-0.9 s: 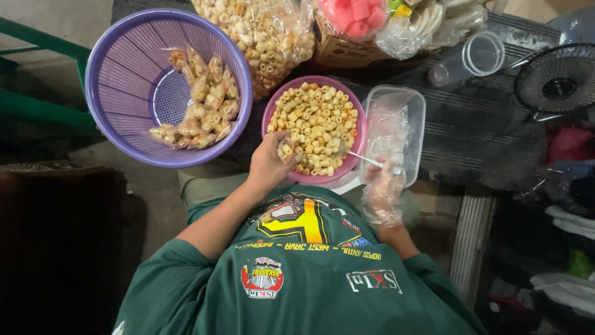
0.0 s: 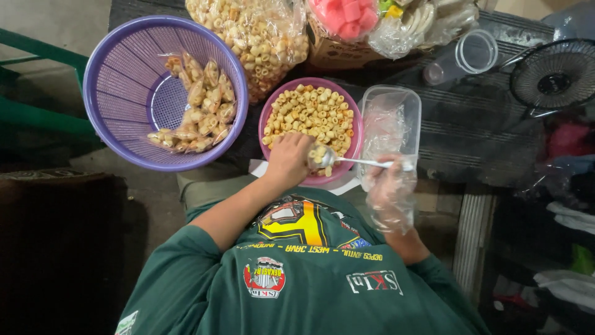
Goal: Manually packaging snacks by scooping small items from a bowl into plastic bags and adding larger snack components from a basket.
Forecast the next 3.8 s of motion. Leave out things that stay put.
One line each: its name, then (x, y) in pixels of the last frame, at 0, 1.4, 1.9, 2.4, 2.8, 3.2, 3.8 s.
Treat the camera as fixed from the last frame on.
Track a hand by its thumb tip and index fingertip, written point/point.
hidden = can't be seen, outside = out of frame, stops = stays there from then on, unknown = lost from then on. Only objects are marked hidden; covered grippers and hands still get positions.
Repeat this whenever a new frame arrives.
metal spoon: (353, 160) (360, 153) (354, 149) (333, 158) stops
small clear plastic snack bag: (305, 156) (307, 150) (295, 137) (296, 132) (321, 158) stops
left hand: (307, 165)/(312, 141) (314, 161)/(310, 130) (305, 150)/(301, 122) (311, 139)/(309, 120) (327, 169)/(330, 131) (330, 171)/(332, 128) (330, 176)/(331, 147)
right hand: (402, 160)/(382, 158) (377, 160)/(373, 164) (363, 162)/(359, 164) (349, 180)/(337, 168) (331, 163)/(328, 149) (329, 162)/(330, 153) (330, 167)/(324, 160)

